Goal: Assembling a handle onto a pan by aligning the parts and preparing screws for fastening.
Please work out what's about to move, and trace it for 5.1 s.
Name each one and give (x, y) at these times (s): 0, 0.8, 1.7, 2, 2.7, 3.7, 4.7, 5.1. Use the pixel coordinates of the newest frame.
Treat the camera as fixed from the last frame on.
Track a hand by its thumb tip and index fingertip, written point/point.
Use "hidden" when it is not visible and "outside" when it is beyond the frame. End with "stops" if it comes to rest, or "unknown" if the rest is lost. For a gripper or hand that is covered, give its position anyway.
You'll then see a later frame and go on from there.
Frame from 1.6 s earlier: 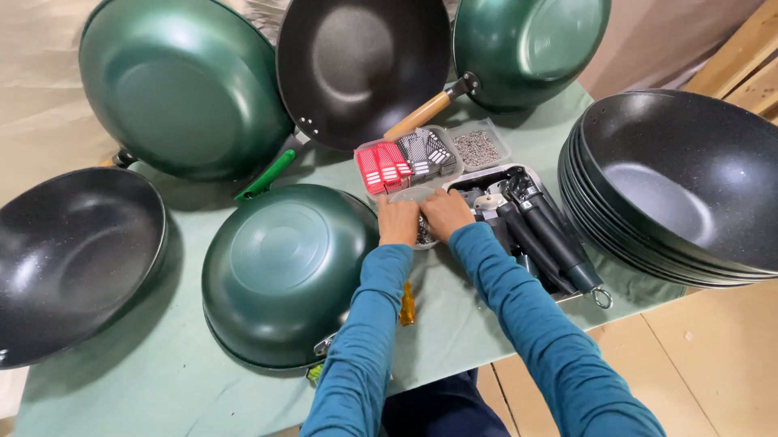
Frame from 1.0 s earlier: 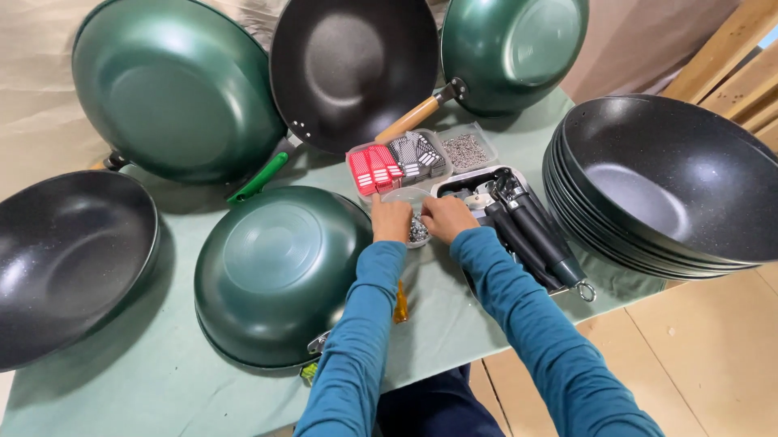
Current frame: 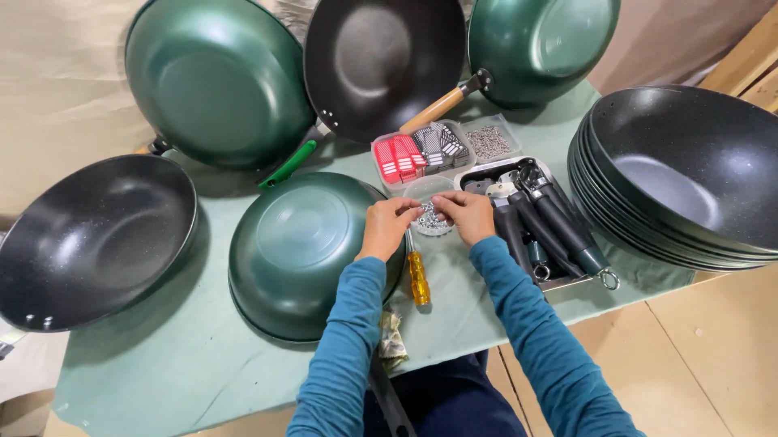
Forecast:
small silver screw: (433, 199) hidden (434, 195) (396, 243) (374, 319) hidden hidden hidden
left hand: (419, 212)/(419, 205) (424, 199)/(428, 206) (433, 204)/(431, 203) (399, 260)/(395, 257) (325, 350)/(321, 342) (305, 353)/(317, 358) (300, 349)/(311, 358) (300, 350)/(313, 356)
right hand: (434, 201)/(434, 197) (441, 197)/(437, 192) (436, 197)/(433, 193) (401, 245)/(394, 241) (379, 320)/(374, 319) (380, 333)/(376, 317) (364, 309)/(356, 300) (364, 318)/(359, 302)

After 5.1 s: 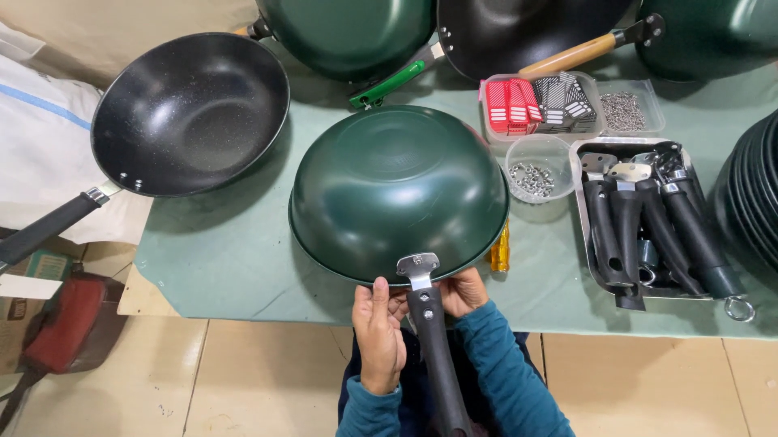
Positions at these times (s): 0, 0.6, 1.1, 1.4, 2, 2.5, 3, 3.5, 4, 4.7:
small silver nut: hidden hidden hidden hidden (499, 286) (435, 282) (433, 274) (429, 269) stops
left hand: (379, 280)/(389, 290) (392, 274)/(421, 274) (396, 277)/(425, 275) (394, 277)/(422, 281) (397, 278)/(423, 282) (392, 278)/(422, 278) (392, 276)/(421, 274) (389, 274)/(425, 265) (389, 275)/(421, 270) (390, 274)/(417, 273)
right hand: (436, 266)/(433, 248) (433, 273)/(426, 258) (444, 279)/(447, 270) (481, 288)/(471, 255) (503, 288)/(496, 279) (439, 286)/(446, 284) (440, 289)/(439, 280) (439, 281)/(433, 271) (454, 277)/(433, 274) (453, 277)/(430, 271)

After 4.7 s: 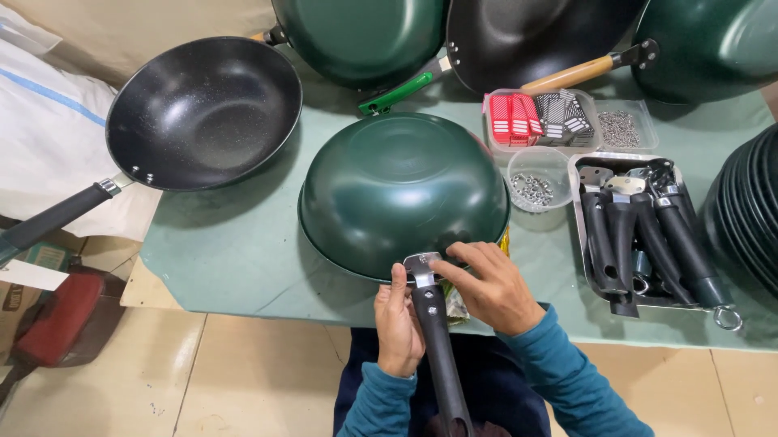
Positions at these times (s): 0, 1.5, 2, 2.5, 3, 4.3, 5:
left hand: (396, 265)/(421, 266) (398, 266)/(429, 260) (398, 265)/(427, 262) (398, 267)/(428, 265) (399, 265)/(428, 261) (400, 270)/(419, 268) (404, 286)/(415, 296)
right hand: (457, 267)/(436, 261) (436, 271)/(453, 267) (451, 264)/(440, 262) (439, 272)/(449, 263) (448, 266)/(441, 264) (443, 268)/(441, 269) (440, 270)/(437, 270)

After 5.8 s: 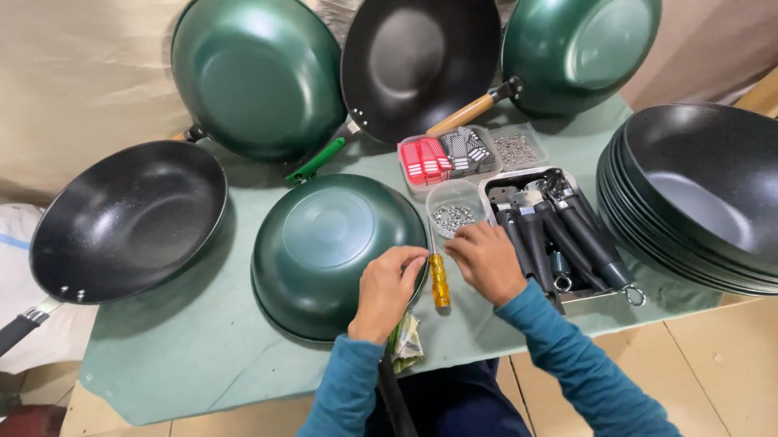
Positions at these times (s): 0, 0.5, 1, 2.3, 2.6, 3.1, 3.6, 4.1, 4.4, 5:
left hand: (421, 259)/(428, 255) (444, 202)/(445, 210) (449, 198)/(449, 207) (449, 210)/(446, 207) (450, 210)/(449, 205) (453, 214)/(449, 207) (450, 206)/(451, 207) (451, 210)/(450, 207) (455, 210)/(453, 208) (466, 192)/(468, 187)
right hand: (447, 248)/(450, 248) (463, 210)/(466, 211) (461, 209)/(464, 208) (461, 208)/(463, 207) (460, 208)/(461, 206) (460, 204)/(461, 201) (468, 206)/(464, 199) (472, 203)/(465, 198) (473, 203)/(466, 198) (470, 198)/(467, 191)

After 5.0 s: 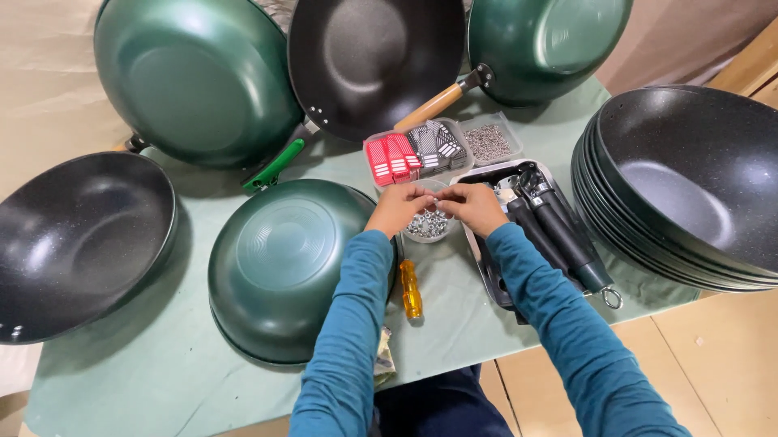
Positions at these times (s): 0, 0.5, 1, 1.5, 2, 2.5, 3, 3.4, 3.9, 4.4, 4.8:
small silver screw: (435, 199) (431, 199) (446, 201) (440, 197) (442, 200) (394, 277) (326, 375) (306, 380) (355, 340) (382, 343) (381, 339)
small silver nut: hidden hidden hidden hidden hidden hidden hidden hidden (366, 359) (393, 351) (390, 351)
left hand: (433, 200)/(436, 194) (428, 200)/(429, 194) (425, 206)/(423, 207) (422, 205)/(426, 213) (432, 212)/(426, 206) (395, 290)/(396, 284) (324, 382)/(331, 374) (305, 382)/(317, 367) (291, 379)/(297, 374) (304, 372)/(309, 365) (295, 363)/(304, 358)
right hand: (438, 206)/(434, 198) (434, 205)/(433, 200) (443, 200)/(444, 198) (442, 199)/(440, 197) (445, 202)/(441, 196) (397, 277)/(391, 268) (331, 378)/(325, 374) (313, 387)/(307, 382) (360, 341)/(358, 340) (388, 339)/(386, 340) (392, 350)/(380, 324)

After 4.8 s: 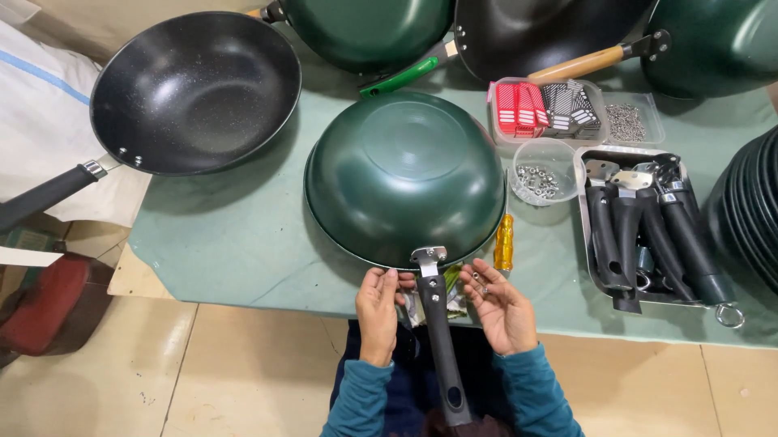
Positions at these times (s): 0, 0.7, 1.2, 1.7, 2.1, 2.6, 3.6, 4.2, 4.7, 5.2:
small silver nut: (481, 290) (466, 264) hidden hidden hidden hidden hidden hidden hidden (469, 279)
left hand: (393, 270)/(399, 269) (403, 263)/(403, 262) (410, 262)/(402, 257) (418, 269)/(412, 267) (411, 269)/(409, 267) stops
right hand: (486, 289)/(476, 263) (478, 275)/(469, 254) (468, 262)/(465, 261) (430, 273)/(425, 264) (428, 281)/(419, 273) (438, 262)/(422, 272) (428, 262)/(416, 257) (432, 275)/(427, 258) (464, 276)/(459, 266) (479, 280)/(471, 280)

